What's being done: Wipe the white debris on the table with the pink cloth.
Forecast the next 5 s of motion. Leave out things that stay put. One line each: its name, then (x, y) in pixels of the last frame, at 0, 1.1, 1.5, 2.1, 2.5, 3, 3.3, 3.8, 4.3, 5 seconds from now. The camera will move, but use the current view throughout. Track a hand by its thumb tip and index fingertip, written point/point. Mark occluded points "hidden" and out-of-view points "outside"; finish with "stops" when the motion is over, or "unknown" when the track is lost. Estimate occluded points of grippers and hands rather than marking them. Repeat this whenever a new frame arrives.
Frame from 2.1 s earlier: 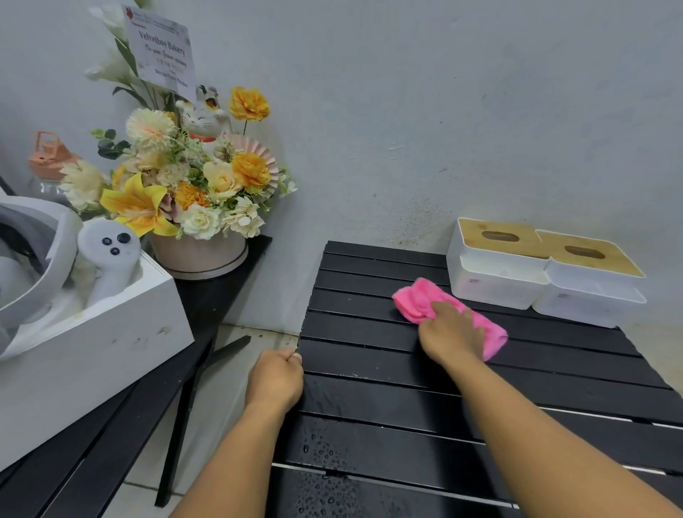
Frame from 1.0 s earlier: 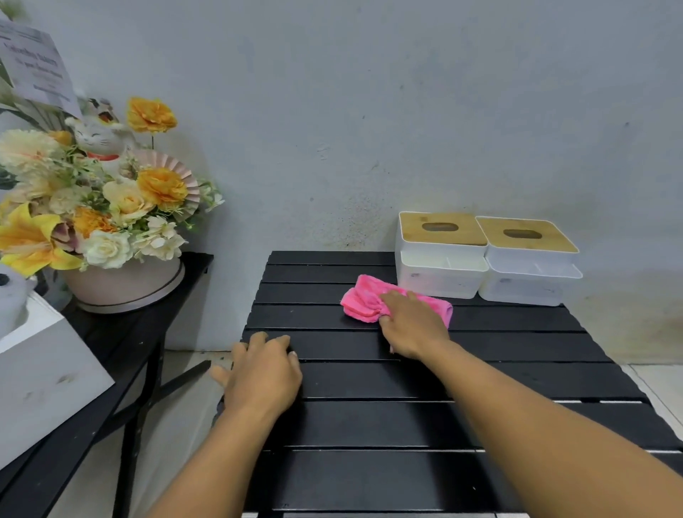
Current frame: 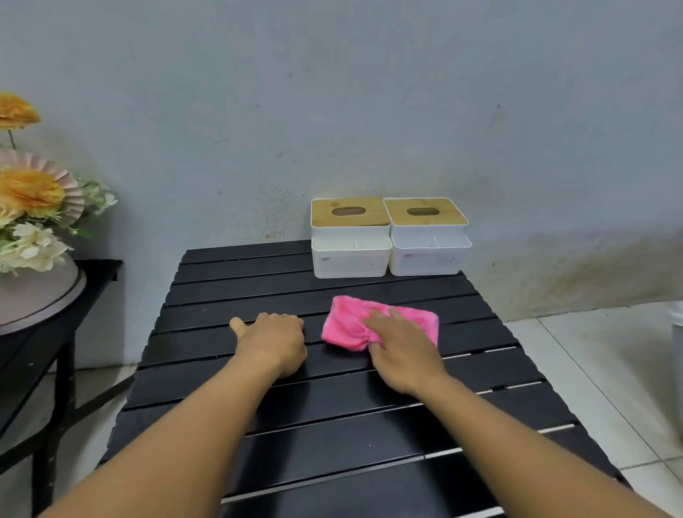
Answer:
pink cloth: (379, 326) (444, 323) (484, 327) (496, 337) (454, 379) (447, 392) (474, 352) (487, 391) (484, 412) (533, 442)
left hand: (287, 335)/(297, 330) (289, 335)/(301, 316) (317, 346)/(322, 336) (344, 369)/(356, 347) (340, 375)/(356, 346) (337, 376)/(355, 346) (340, 380)/(356, 348) (402, 403)/(407, 389) (400, 407)/(419, 378) (404, 407)/(409, 380)
right hand: (378, 340)/(361, 320) (438, 340)/(424, 314) (483, 341)/(467, 315) (495, 352)/(479, 324) (457, 397)/(431, 364) (444, 408)/(422, 376) (472, 369)/(455, 341) (482, 410)/(461, 373) (487, 434)/(456, 399) (539, 466)/(500, 425)

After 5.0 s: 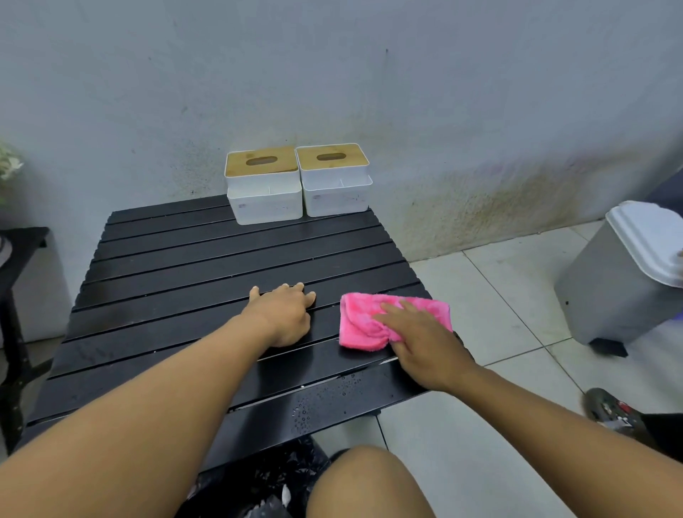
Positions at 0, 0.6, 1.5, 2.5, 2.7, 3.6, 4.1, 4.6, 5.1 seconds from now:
pink cloth: (394, 320) (408, 328) (413, 359) (424, 340) (401, 375) (406, 293) (383, 356) (384, 332) (365, 384)
left hand: (301, 311)/(312, 294) (332, 326)/(332, 307) (327, 326)/(334, 304) (325, 329)/(335, 304) (328, 326)/(334, 306) (326, 327)/(336, 304) (323, 326)/(336, 304) (285, 343)/(296, 330) (274, 347)/(289, 329)
right hand: (397, 336)/(373, 313) (411, 346)/(387, 322) (424, 370)/(394, 346) (421, 362)/(409, 328) (399, 399)/(383, 361) (408, 305)/(391, 281) (385, 371)/(363, 338) (386, 347)/(364, 317) (379, 399)/(342, 379)

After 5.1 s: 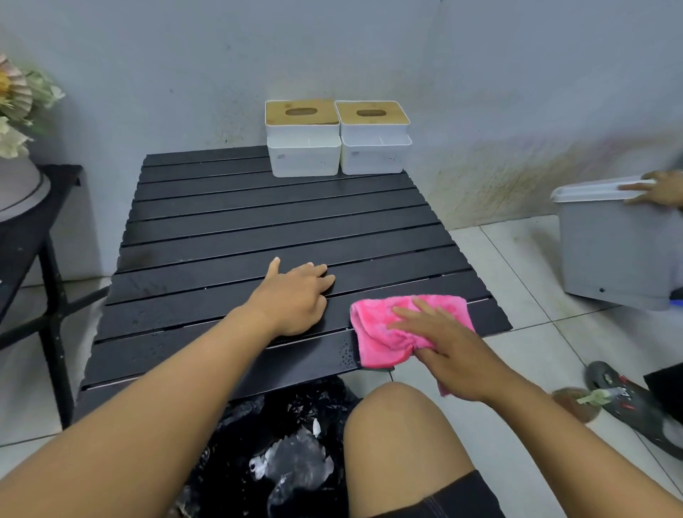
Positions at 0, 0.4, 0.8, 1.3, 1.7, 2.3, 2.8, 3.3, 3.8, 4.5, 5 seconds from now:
pink cloth: (409, 329) (406, 264) (415, 334) (393, 264) (394, 338) (384, 246) (379, 329) (372, 269) (354, 307) (349, 257) (283, 234)
left hand: (320, 291)/(331, 277) (317, 293)/(329, 281) (318, 292)/(328, 281) (315, 293)/(329, 280) (317, 292)/(332, 277) (317, 294)/(331, 279) (315, 297)/(330, 277) (285, 317)/(290, 319) (251, 329)/(282, 310) (242, 330)/(281, 307) (250, 330)/(275, 310)
right hand: (419, 344)/(389, 322) (406, 278)/(391, 252) (424, 352)/(394, 334) (392, 277)/(376, 252) (409, 355)/(374, 336) (386, 258)/(370, 235) (398, 341)/(362, 328) (372, 284)/(351, 260) (373, 315)/(336, 307) (363, 268)/(335, 251) (281, 246)/(265, 231)

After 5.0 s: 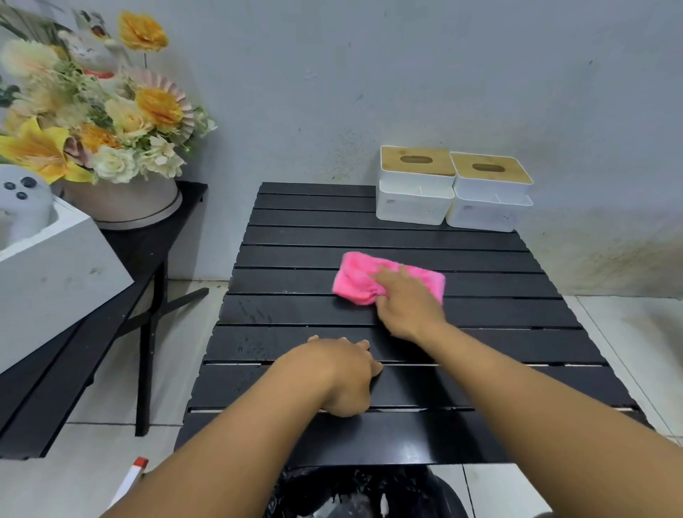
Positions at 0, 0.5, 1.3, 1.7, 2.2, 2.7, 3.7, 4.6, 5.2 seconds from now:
pink cloth: (387, 282) (482, 261) (426, 302) (459, 295) (436, 324) (381, 410) (362, 313) (386, 332) (370, 346)
left hand: (354, 386)/(376, 366) (346, 380)/(376, 357) (311, 345)/(329, 332) (305, 344)/(328, 329) (311, 349)/(327, 330) (305, 351)/(328, 329) (275, 348)/(298, 341) (315, 338)/(293, 337) (287, 357)/(274, 305)
right hand: (385, 294)/(369, 274) (478, 271)/(467, 268) (429, 321)/(406, 300) (461, 311)/(442, 286) (446, 338)/(416, 312) (404, 422)/(364, 414) (371, 321)/(345, 298) (393, 348)/(363, 328) (382, 364)/(345, 344)

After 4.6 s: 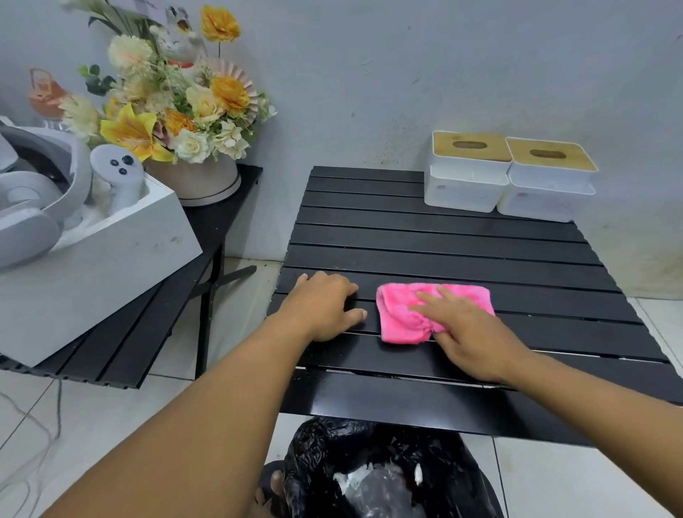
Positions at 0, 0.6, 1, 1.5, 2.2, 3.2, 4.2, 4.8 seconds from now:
pink cloth: (432, 311) (417, 323) (441, 281) (422, 267) (429, 265) (412, 285) (439, 261) (442, 263)
left hand: (365, 311)/(344, 308) (338, 326)/(326, 280) (318, 307)/(304, 271) (315, 300)/(304, 269) (309, 312)/(305, 279) (279, 291)/(294, 312) (278, 290)/(298, 309) (280, 290)/(300, 313)
right hand: (439, 326)/(410, 306) (427, 340)/(392, 319) (441, 298)/(418, 273) (424, 279)/(403, 257) (429, 278)/(410, 256) (414, 302)/(389, 278) (440, 276)/(424, 253) (443, 276)/(427, 254)

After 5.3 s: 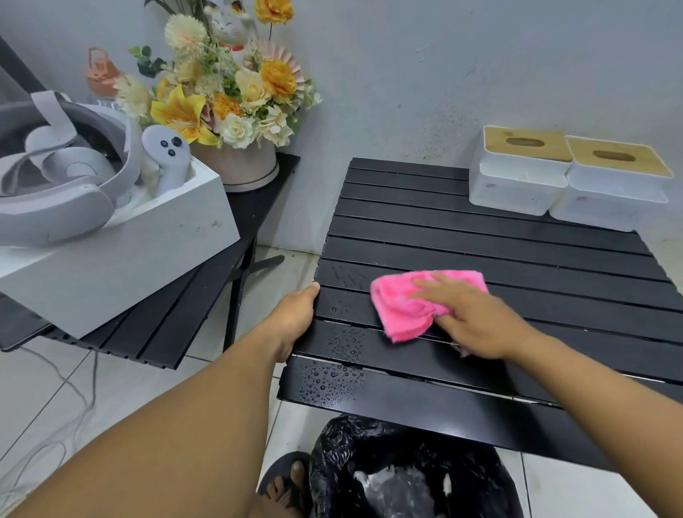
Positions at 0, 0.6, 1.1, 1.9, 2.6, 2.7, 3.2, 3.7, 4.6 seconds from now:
pink cloth: (425, 301) (448, 317) (407, 333) (458, 276) (468, 279) (436, 300) (390, 221) (398, 322) (370, 268)
left hand: (316, 282)/(335, 306) (324, 253)/(332, 239) (327, 257)/(335, 241) (325, 257)/(333, 241) (324, 258)/(332, 241) (322, 258)/(332, 241) (322, 260)/(331, 243) (321, 260)/(330, 243) (313, 261)/(328, 248)
right hand: (439, 312)/(410, 292) (464, 338)/(429, 319) (427, 349)/(390, 334) (461, 292)/(438, 266) (466, 303)/(443, 280) (437, 324)/(416, 298) (387, 234)/(374, 222) (408, 343)/(375, 320) (378, 284)/(347, 271)

